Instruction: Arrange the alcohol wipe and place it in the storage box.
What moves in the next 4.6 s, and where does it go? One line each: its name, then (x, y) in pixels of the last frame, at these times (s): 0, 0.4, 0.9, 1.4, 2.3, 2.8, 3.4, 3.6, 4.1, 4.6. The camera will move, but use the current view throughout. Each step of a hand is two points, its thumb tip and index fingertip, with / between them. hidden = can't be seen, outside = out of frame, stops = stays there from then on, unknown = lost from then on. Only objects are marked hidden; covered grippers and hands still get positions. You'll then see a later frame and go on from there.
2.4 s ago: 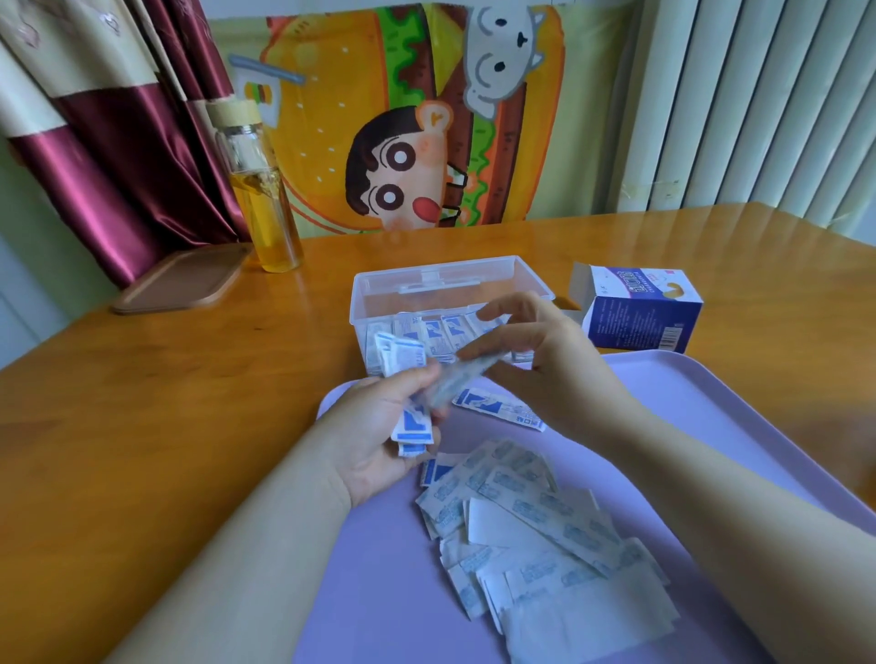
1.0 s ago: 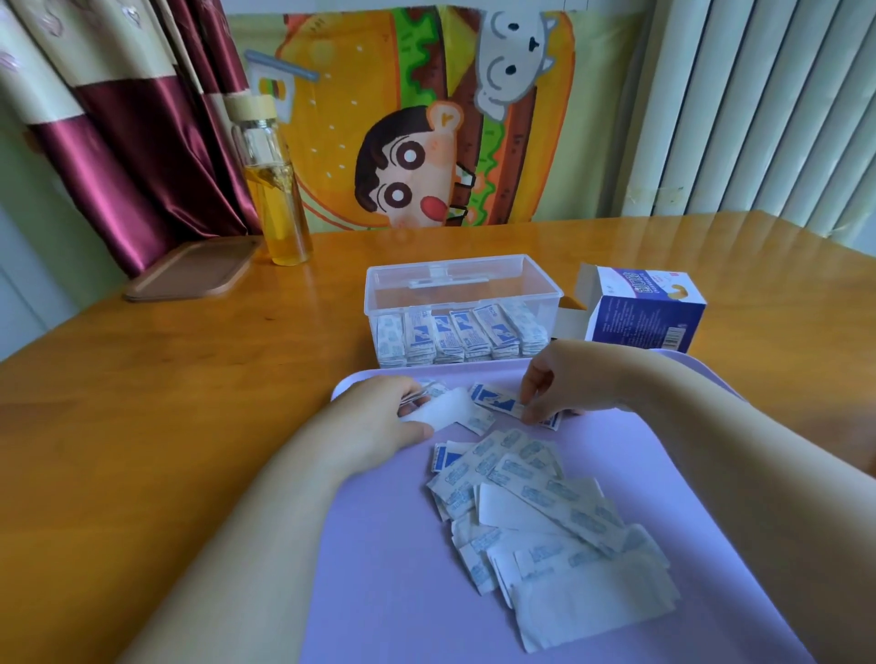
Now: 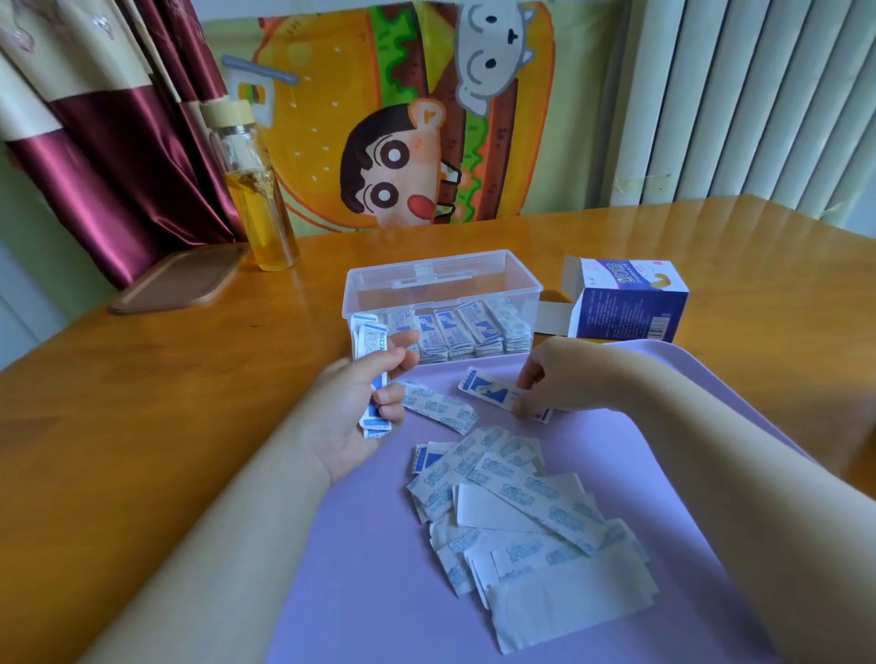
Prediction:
stack of blue and white wipe packets: (371, 375) (386, 378) (393, 387) (400, 397) (375, 366) (399, 395) (400, 381) (386, 363) (363, 342) (363, 342)
blue and white wipe packet: (502, 394) (459, 372) (436, 376) hidden hidden hidden hidden hidden hidden hidden
pale patterned wipe packets: (538, 502) (538, 502) (538, 502) (538, 502) (545, 494) (453, 343) (472, 327) (457, 363) (418, 409) (418, 409)
left hand: (405, 352)/(421, 335) (428, 340)/(437, 343) (413, 322)/(439, 354) (426, 347)/(455, 354) (404, 335)/(421, 332) (423, 327)/(437, 359) (421, 391)/(424, 389) (402, 369)/(401, 350) (376, 341)/(387, 331) (375, 342)/(389, 331)
right hand: (505, 407)/(519, 403) (449, 369)/(476, 387) (445, 363)/(445, 383) (410, 434)/(409, 289) (504, 525)/(500, 451) (457, 359)/(498, 347) (462, 336)/(478, 345) (460, 371)/(477, 366) (438, 376)/(432, 342) (465, 504)/(455, 461)

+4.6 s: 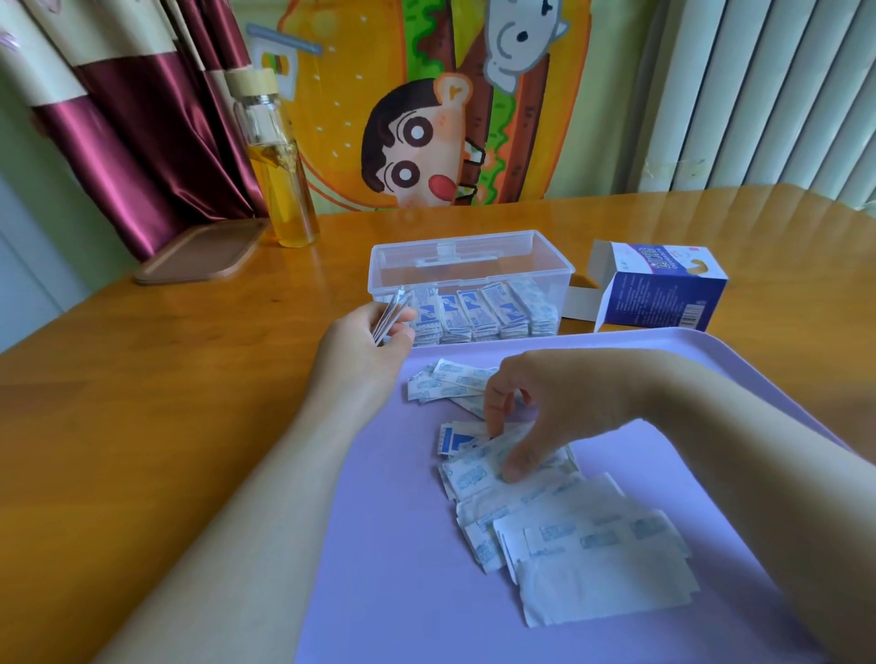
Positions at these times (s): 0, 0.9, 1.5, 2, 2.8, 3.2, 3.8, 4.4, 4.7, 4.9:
stack of blue and white wipe packets: (390, 318) (392, 319) (426, 338) (394, 321) (400, 327) (421, 343) (442, 370) (462, 361) (463, 349) (457, 337)
bunch of pale patterned wipe packets: (495, 459) (513, 424) (506, 363) (487, 376) stops
few blue and white wipe packets: hidden (501, 441) (501, 441) (501, 441) (487, 327) (453, 353) hidden hidden hidden hidden
left hand: (402, 318)/(416, 307) (407, 324)/(420, 313) (474, 353)/(465, 336) (427, 334)/(407, 319) (427, 277)/(452, 310) (452, 315)/(472, 315) (474, 349)/(486, 353) (501, 377)/(504, 381) (492, 362)/(502, 374) (488, 360)/(498, 364)
right hand: (493, 483)/(482, 441) (499, 438)/(526, 425) (486, 353)/(499, 359) (485, 340)/(489, 315) (467, 325)/(493, 358) (451, 355)/(438, 370) (414, 427)/(414, 269) (466, 319)/(432, 302) (459, 325)/(448, 319) (476, 323)/(442, 286)

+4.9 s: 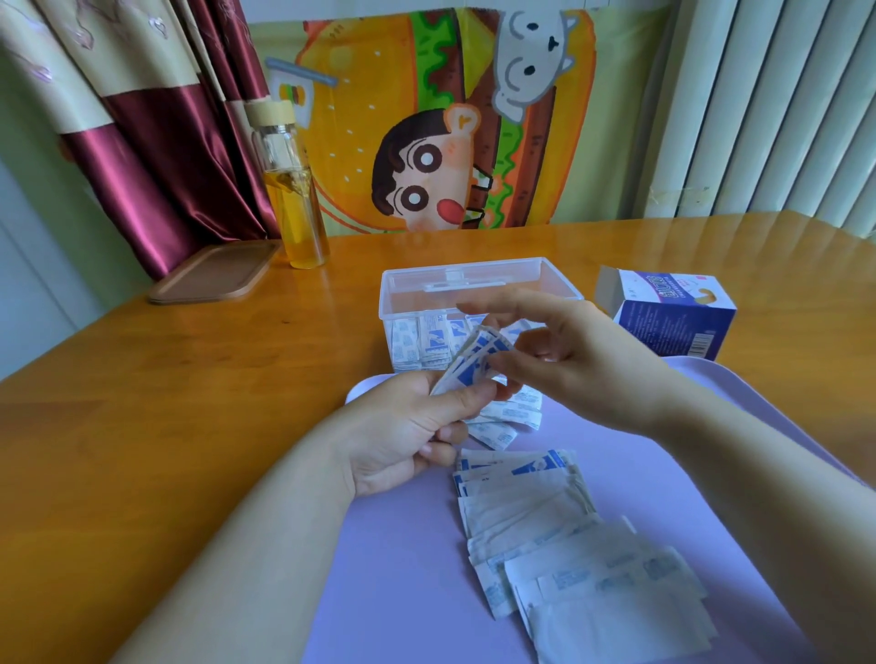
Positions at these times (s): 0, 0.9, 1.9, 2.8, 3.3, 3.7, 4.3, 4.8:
stack of blue and white wipe packets: (468, 367) (480, 234) (459, 321) hidden hidden hidden hidden hidden
wipe packet with blue front and white back: (620, 628) (620, 628) (620, 628) (620, 628) (620, 628) (620, 635) (567, 442) (548, 517)
left hand: (499, 391)/(508, 394) (453, 245)/(464, 244) (435, 328)/(444, 336) (429, 318)/(438, 324) (490, 434)/(498, 429) (600, 655)/(590, 569) (545, 432)/(592, 453) (544, 505)/(548, 493)
right hand: (486, 353)/(454, 318) (486, 229)/(483, 222) (470, 324)/(471, 322) (448, 296)/(479, 301) (565, 563)/(541, 516) outside/(609, 598) (608, 447)/(572, 442) (604, 549)/(559, 473)

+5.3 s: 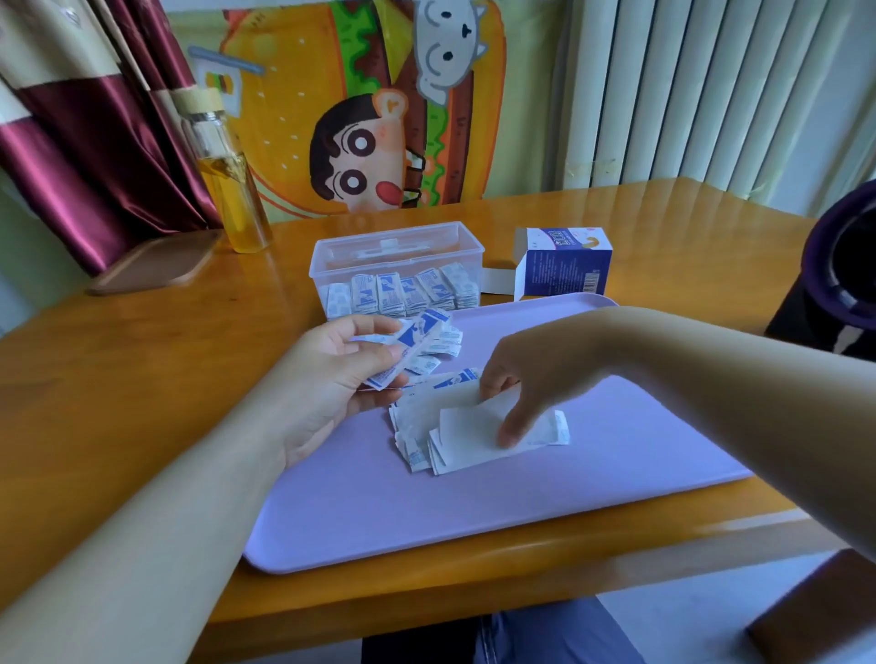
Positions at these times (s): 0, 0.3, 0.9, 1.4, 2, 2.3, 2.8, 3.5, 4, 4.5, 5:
wipe packet with blue front and white back: (407, 348) (371, 330) (370, 303) (343, 302) (365, 320) (364, 315) (390, 277) (386, 286) (370, 305) (374, 297) (333, 282)
bunch of white wipe packets: (495, 431) (477, 364) (416, 303) (412, 294) (412, 312) (415, 298) (476, 261) (440, 301) (408, 318) (415, 305) (447, 274)
left hand: (402, 346)/(405, 326) (380, 328)/(400, 307) (401, 283)/(406, 283) (382, 288)/(378, 278) (396, 283)/(407, 278) (391, 283)/(396, 276) (382, 286)/(406, 266) (389, 292)/(424, 279) (412, 310)/(421, 302) (413, 302)/(427, 299) (356, 266)/(365, 266)
right hand: (488, 444)/(476, 411) (480, 366)/(476, 374) (411, 298)/(403, 301) (423, 287)/(407, 286) (401, 302)/(395, 299) (410, 282)/(401, 285) (457, 252)/(447, 257) (432, 278)/(423, 279) (445, 264)/(410, 250) (421, 293)/(376, 264) (435, 272)/(437, 286)

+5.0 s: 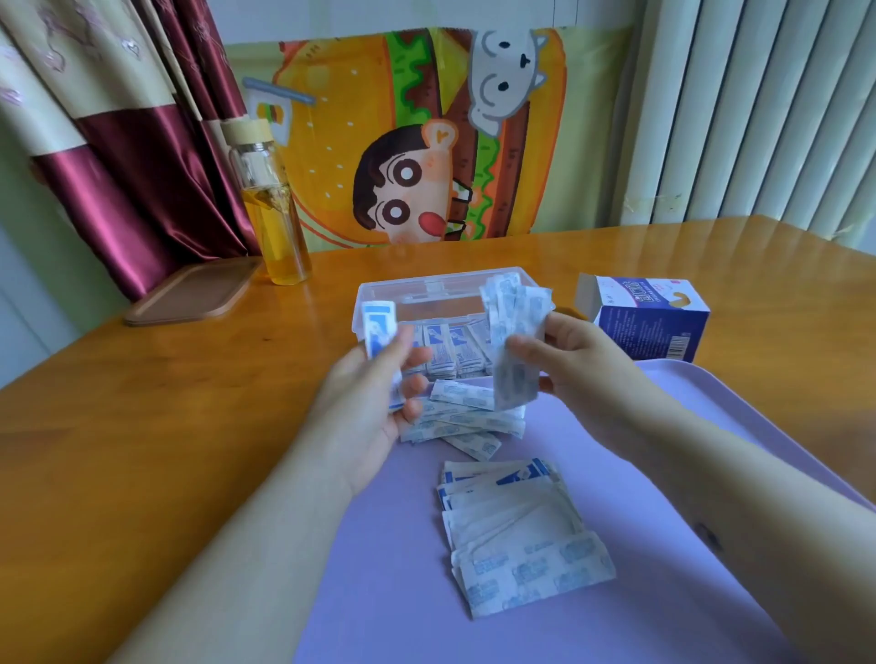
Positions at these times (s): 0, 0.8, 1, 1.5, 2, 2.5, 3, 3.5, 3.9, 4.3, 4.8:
bunch of pale patterned wipe packets: (465, 413) (465, 413) (465, 413) (465, 413) (465, 413) (473, 419) (469, 423) (455, 413) (449, 406) (460, 408) (460, 406)
wipe packet with blue front and white back: (382, 349) (412, 320) (454, 252) (441, 315) hidden hidden hidden hidden hidden hidden hidden
bunch of white wipe packets: (516, 340) (484, 406) (484, 406) (484, 406) (484, 406) hidden hidden hidden hidden hidden hidden
left hand: (410, 329)/(420, 328) (405, 326)/(416, 310) (370, 321)/(374, 291) (378, 329)/(378, 296) (383, 329)/(386, 307) (423, 418)/(427, 384) (442, 439)/(434, 385) (445, 423)/(445, 395) (428, 412)/(429, 351) (434, 407)/(442, 338) (429, 397)/(446, 345)
right hand: (502, 337)/(504, 355) (411, 298)/(416, 302) (466, 237)/(451, 233) (444, 306)/(437, 300) (434, 268)/(432, 277) (464, 430)/(472, 396) (452, 454)/(463, 409) (449, 446)/(441, 394) (445, 418)/(448, 393) (476, 418)/(450, 381) (489, 402)/(460, 380)

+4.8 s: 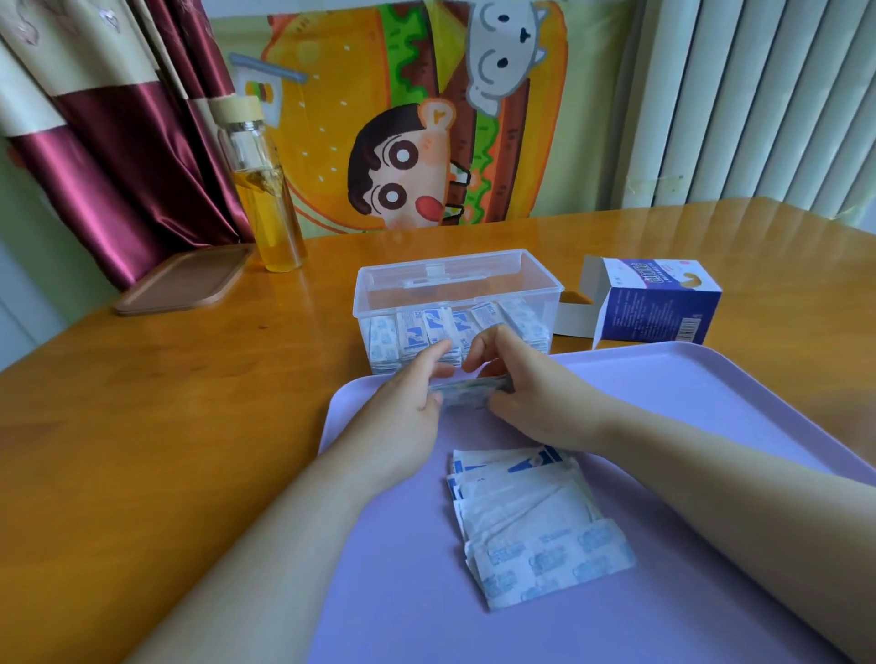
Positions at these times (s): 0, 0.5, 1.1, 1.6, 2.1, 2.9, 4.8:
bunch of pale patterned wipe packets: (468, 392) (461, 389) (461, 376) (457, 380) (457, 400) (401, 236) (386, 320)
left hand: (436, 383)/(451, 329) (420, 384)/(457, 339) (440, 380)/(440, 384) (492, 394)/(505, 370) (482, 397)/(496, 398) (416, 256)/(420, 220) unknown
right hand: (497, 388)/(467, 365) (483, 382)/(449, 354) (472, 367)/(458, 358) (474, 358)/(457, 340) (433, 478)/(419, 298) (405, 260)/(393, 256) (380, 306)/(392, 302)

